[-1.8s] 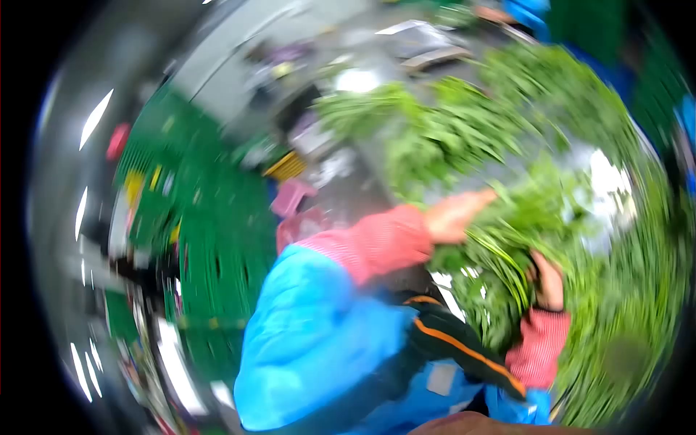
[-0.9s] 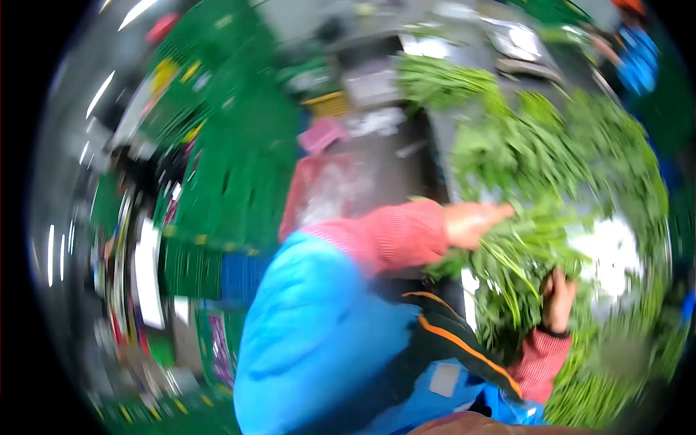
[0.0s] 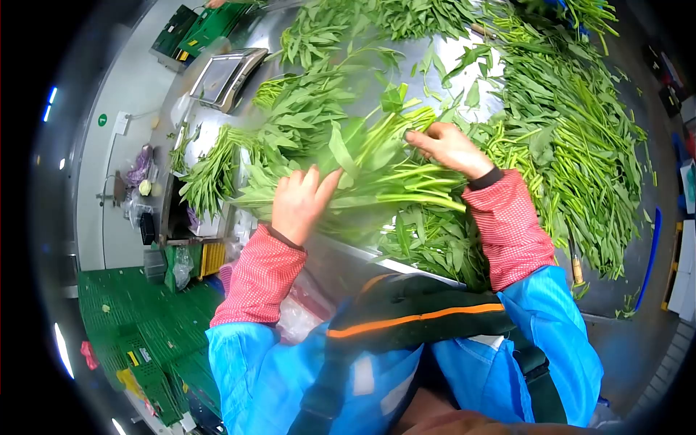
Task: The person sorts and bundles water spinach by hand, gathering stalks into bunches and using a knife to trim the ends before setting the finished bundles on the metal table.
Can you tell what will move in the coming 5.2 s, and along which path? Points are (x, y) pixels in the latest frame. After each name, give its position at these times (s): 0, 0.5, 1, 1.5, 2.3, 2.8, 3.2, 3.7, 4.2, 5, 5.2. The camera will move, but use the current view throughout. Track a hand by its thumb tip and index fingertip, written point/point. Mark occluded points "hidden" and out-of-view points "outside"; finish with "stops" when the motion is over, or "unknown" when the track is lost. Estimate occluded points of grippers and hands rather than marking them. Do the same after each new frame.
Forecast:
bunch of water spinach: (353, 174) (366, 169) (361, 175) (375, 186) (355, 182) (378, 190) (366, 189) (376, 202) (338, 208) (332, 221) (322, 225)
left hand: (319, 187)/(338, 167) (322, 182)/(347, 158) (315, 188)/(341, 162) (335, 187)/(374, 173) (304, 191)/(330, 160) (327, 200)/(351, 154) (345, 211)/(326, 156) (361, 229)/(350, 172) (330, 226)/(337, 203) (328, 262)/(337, 233) (312, 264)/(325, 242)
right hand: (407, 135)/(423, 148) (449, 136)/(459, 114) (498, 118)/(495, 117) (438, 131)/(437, 134) (487, 136)/(486, 132) (448, 152)/(443, 148) (473, 144)/(471, 128) (444, 146)/(444, 151) (476, 152)/(480, 167) (405, 152)/(403, 150) (471, 129)/(469, 132)

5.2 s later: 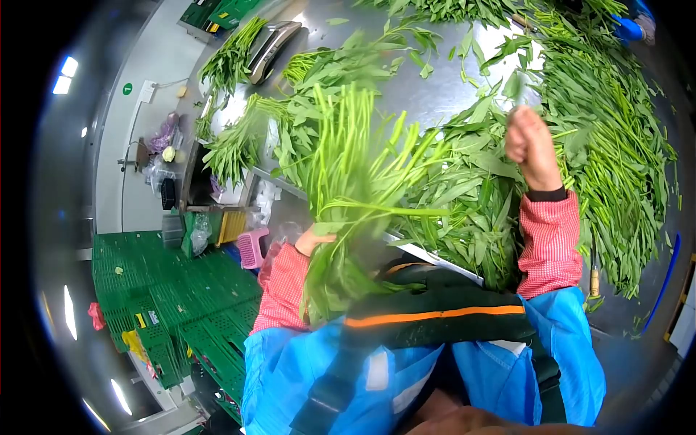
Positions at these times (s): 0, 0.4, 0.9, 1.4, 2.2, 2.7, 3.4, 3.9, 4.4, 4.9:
bunch of water spinach: (348, 201) (355, 198) (359, 196) (358, 196) (374, 189) (441, 198) (455, 176) (415, 159) (404, 149) (369, 97)
left hand: (334, 240)/(349, 219) (332, 228)/(354, 222) (339, 232)/(355, 214) (335, 231)/(358, 220) (363, 216)/(376, 192) (405, 230)/(422, 178) (465, 209)/(448, 143) (427, 159)/(412, 117) (426, 170)/(399, 125) (329, 160)/(363, 166)
right hand: (511, 119)/(509, 122) (451, 161)/(460, 154) (455, 148)/(469, 132) (530, 129)/(524, 138) (494, 155)/(485, 173) (500, 125)/(446, 118) (480, 98)/(437, 109) (481, 104)/(426, 94) (372, 125)/(372, 88) (341, 168)/(315, 163)

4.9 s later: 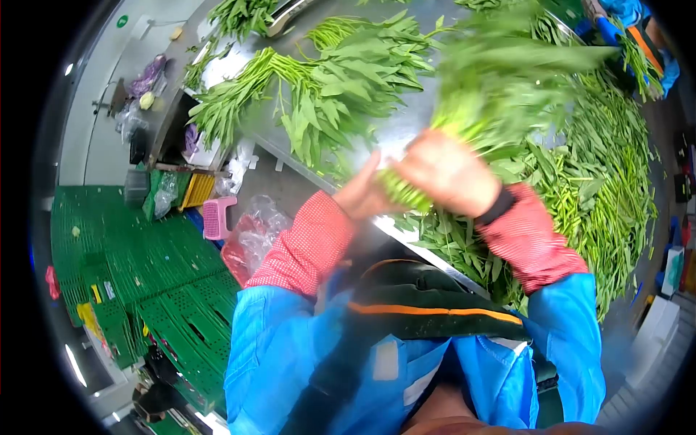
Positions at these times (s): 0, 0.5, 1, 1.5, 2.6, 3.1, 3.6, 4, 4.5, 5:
bunch of water spinach: (484, 109) (409, 164) (413, 166) (410, 175) (313, 166) (325, 180) (330, 162) (322, 138) (374, 123) (489, 164)
left hand: (379, 151)/(407, 165) (400, 224)/(414, 212) (404, 228)/(415, 222) (410, 252)/(417, 243) (318, 200)/(297, 190) (292, 211)/(271, 197) (274, 209)/(265, 187) (240, 167)/(248, 125) (389, 183)/(387, 181) (467, 254)/(463, 251)
right hand: (419, 172)/(395, 159) (409, 213)/(421, 199) (452, 164)/(454, 160) (454, 131)/(448, 126) (479, 160)/(479, 153) (460, 165)/(460, 159) (464, 174)/(463, 167) (468, 176)/(467, 170) (469, 202)/(470, 189) (464, 228)/(443, 210)

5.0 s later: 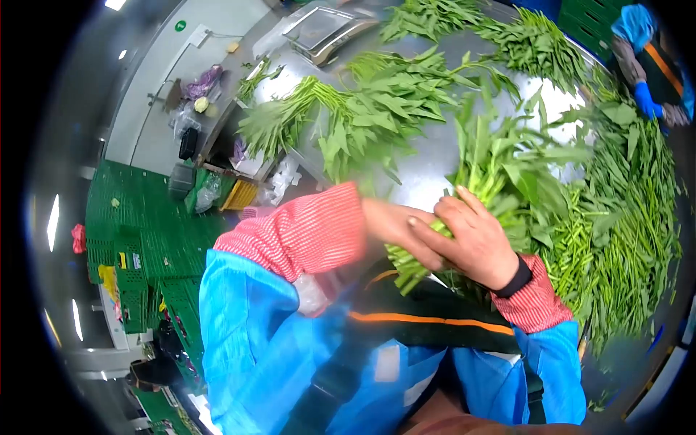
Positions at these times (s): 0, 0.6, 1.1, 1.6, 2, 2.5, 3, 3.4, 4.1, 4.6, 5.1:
bunch of water spinach: (484, 190) (379, 90) (269, 28) (312, 30) (311, 39) stops
left hand: (437, 264)/(440, 265) (385, 120)/(366, 38) (272, 24)/(272, 1) (329, 32)/(308, 18) (359, 43)/(349, 14) (423, 196)/(444, 173) (512, 303)/(527, 283) (525, 305)/(539, 285) (533, 305)/(546, 285) (536, 303)/(549, 285) (567, 317)/(584, 301)
right hand: (442, 242)/(417, 222) (356, 60)/(375, 34) (349, 105)/(356, 88) (388, 115)/(393, 111) (371, 121)/(376, 113) (448, 199)/(461, 192) (606, 294)/(638, 280) (619, 279)/(641, 261) (622, 280)/(632, 270) (622, 273)/(637, 254) (629, 281)/(641, 269)

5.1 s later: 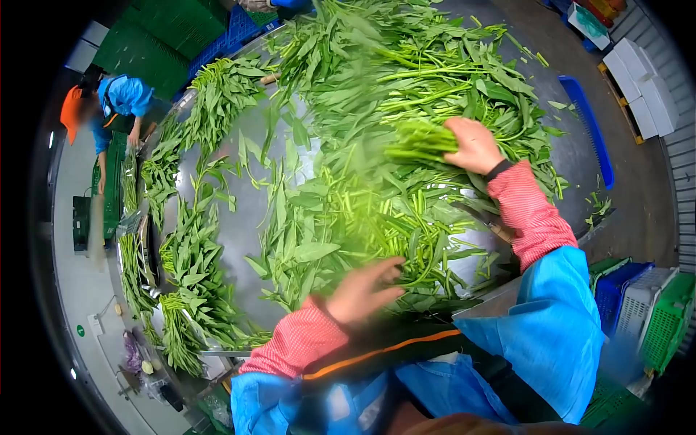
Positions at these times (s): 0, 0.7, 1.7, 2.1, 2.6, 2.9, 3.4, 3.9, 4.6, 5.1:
bunch of water spinach: (462, 141) (481, 141) (548, 201) (412, 276) (310, 284) (304, 290) (300, 292) (286, 303) (221, 325) (262, 288)
knife with wooden handle: (495, 226) (495, 226) (495, 226) (495, 226) (484, 218) (400, 279) (336, 281) (424, 252) (459, 248) (459, 248)
left hand: (398, 292)/(401, 258) (502, 153)/(461, 107) (534, 254)/(528, 126) (451, 295)/(468, 230) (312, 260)/(310, 239) (315, 272)/(314, 258) (315, 276)/(316, 261) (290, 275)/(283, 254) (180, 266)/(182, 245) (248, 300)/(230, 261)
right hand: (449, 153)/(447, 127) (484, 162)/(486, 117) (537, 206)/(551, 153) (432, 274)/(440, 188) (491, 229)/(493, 223) (397, 292)/(396, 278) (336, 298)/(341, 288) (424, 273)/(428, 271) (275, 294)/(259, 229) (262, 295)/(254, 268)

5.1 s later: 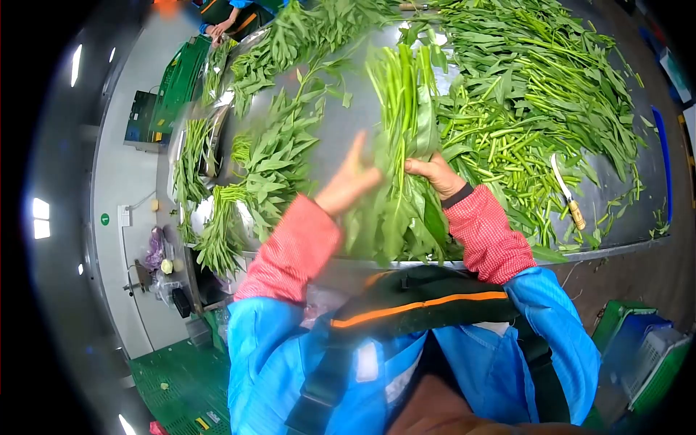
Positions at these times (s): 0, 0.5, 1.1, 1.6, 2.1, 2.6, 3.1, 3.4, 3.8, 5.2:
bunch of water spinach: (405, 158) (374, 138) (344, 165) (368, 189) (383, 197) (379, 202) (381, 202) (373, 197) (361, 184) (351, 208)
left hand: (379, 168)/(362, 129) (360, 182)/(323, 130) (328, 202)/(298, 156) (338, 210)/(326, 169) (341, 214)/(348, 182) (322, 209)/(344, 182) (324, 207)/(349, 182) (322, 211)/(336, 179) (337, 213)/(316, 168) (333, 253)/(341, 232)
right hand: (401, 165)/(394, 140) (407, 181)/(406, 158) (471, 120)/(467, 116) (435, 121)/(440, 93) (426, 153)/(426, 102) (428, 149)/(417, 150) (426, 128)/(425, 133) (488, 108)/(478, 128) (449, 123)/(445, 128) (495, 87)/(490, 97)

